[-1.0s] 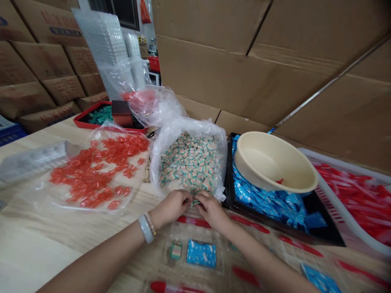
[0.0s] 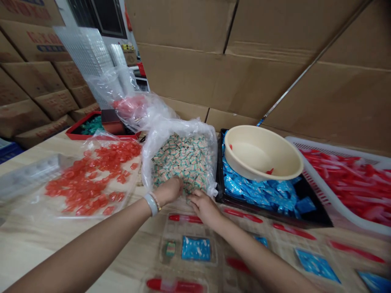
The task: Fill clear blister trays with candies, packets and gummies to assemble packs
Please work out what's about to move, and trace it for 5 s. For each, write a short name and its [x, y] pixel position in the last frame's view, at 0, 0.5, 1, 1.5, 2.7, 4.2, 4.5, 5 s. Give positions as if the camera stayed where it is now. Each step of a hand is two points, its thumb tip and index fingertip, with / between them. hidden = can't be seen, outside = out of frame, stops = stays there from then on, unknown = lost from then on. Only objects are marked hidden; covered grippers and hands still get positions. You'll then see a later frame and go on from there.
stack of green and beige wrapped candies: [182, 188] [184, 195] outside outside outside hidden hidden hidden
stack of green and beige wrapped candies: [189, 198] [191, 195] outside hidden outside hidden hidden hidden
left hand: [179, 192]/[182, 192] [184, 201]/[187, 202] outside outside outside [168, 185]/[170, 186] [169, 189]/[171, 188] [167, 193]/[169, 193]
right hand: [191, 203]/[186, 204] [193, 202]/[187, 201] outside unknown

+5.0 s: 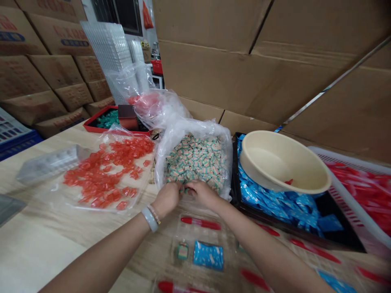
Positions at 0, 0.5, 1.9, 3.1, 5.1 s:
left hand: [180, 193]/[181, 193] [181, 193]/[181, 196] [183, 195]/[182, 195] [185, 197]/[191, 197] [189, 193]/[191, 192]

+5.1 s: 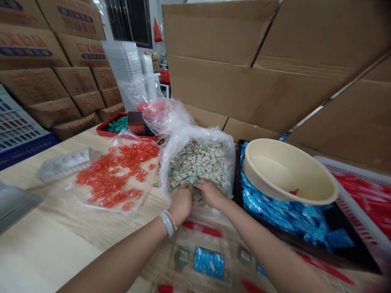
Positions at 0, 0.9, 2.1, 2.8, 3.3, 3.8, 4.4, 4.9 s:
stack of green and beige wrapped candies: [191, 192] [185, 197] [181, 198] [191, 190] [195, 193] [190, 193] [192, 193] [190, 188]
stack of green and beige wrapped candies: hidden [191, 198] [195, 198] [197, 200] [202, 198] [197, 194] [197, 195] [204, 192]
left hand: [191, 197]/[193, 197] [185, 200]/[189, 201] [182, 199]/[187, 201] [191, 192]/[194, 192] [193, 195]/[198, 192] [192, 196]/[199, 196] [195, 195]/[200, 195] [194, 190]/[194, 188]

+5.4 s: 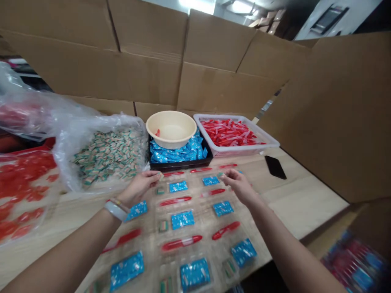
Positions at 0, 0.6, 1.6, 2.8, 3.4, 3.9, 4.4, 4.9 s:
stack of green and beige wrapped candies: [160, 176] [211, 208] [214, 217] [210, 213] [210, 213] [210, 213] hidden hidden
stack of green and beige wrapped candies: [221, 175] [256, 216] [234, 222] [196, 180] [189, 182] [182, 184] hidden hidden
left hand: [164, 177]/[162, 177] [215, 213]/[218, 215] [219, 225]/[219, 226] [196, 192]/[199, 188] [183, 183]/[187, 180] [97, 158]/[109, 160] unknown
right hand: [221, 176]/[224, 177] [259, 219]/[259, 219] [236, 224]/[234, 221] [199, 180]/[196, 182] [189, 175]/[185, 178] [107, 166]/[101, 161] [114, 150]/[109, 147] [110, 145]/[111, 146]

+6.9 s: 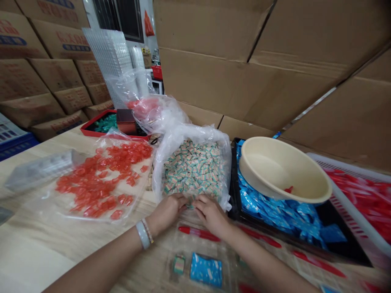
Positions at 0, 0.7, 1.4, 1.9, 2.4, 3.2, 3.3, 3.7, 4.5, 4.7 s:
stack of green and beige wrapped candies: [186, 203] [186, 204] [184, 200] [186, 205] [180, 191] [189, 188] [188, 191] [189, 199] [190, 202] [192, 204]
left hand: [188, 206]/[192, 208] [187, 206]/[192, 206] [182, 202]/[187, 204] [185, 208]/[190, 211] [182, 192]/[184, 195] [187, 192]/[193, 187] [187, 194]/[193, 190] [189, 202]/[195, 197] [190, 208]/[197, 200] [191, 208]/[197, 204]
right hand: [196, 208]/[191, 208] [194, 215]/[187, 211] [196, 200]/[188, 201] [197, 207]/[192, 207] unknown

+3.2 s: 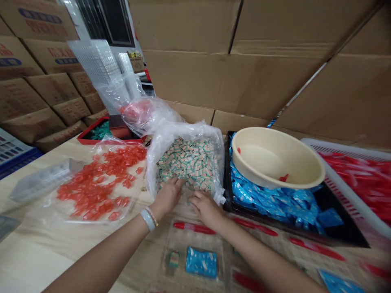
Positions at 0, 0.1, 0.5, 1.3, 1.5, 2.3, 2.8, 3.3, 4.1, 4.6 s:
stack of green and beige wrapped candies: [182, 186] [181, 188] [182, 196] [182, 199] [184, 200] [185, 199] [184, 199] [176, 196] [181, 199] [183, 199]
left hand: [180, 190]/[186, 184] [180, 191]/[186, 187] [182, 199]/[188, 194] [183, 204]/[190, 196] [184, 204]/[190, 200] [183, 203]/[191, 194] [183, 199]/[191, 195] [175, 198]/[183, 195] [179, 202]/[189, 199] [181, 208]/[191, 207]
right hand: [193, 204]/[189, 204] [193, 204]/[188, 204] [191, 203]/[186, 202] [193, 204]/[189, 201] [193, 204]/[189, 202] [194, 205]/[188, 202] [191, 200]/[187, 198] stops

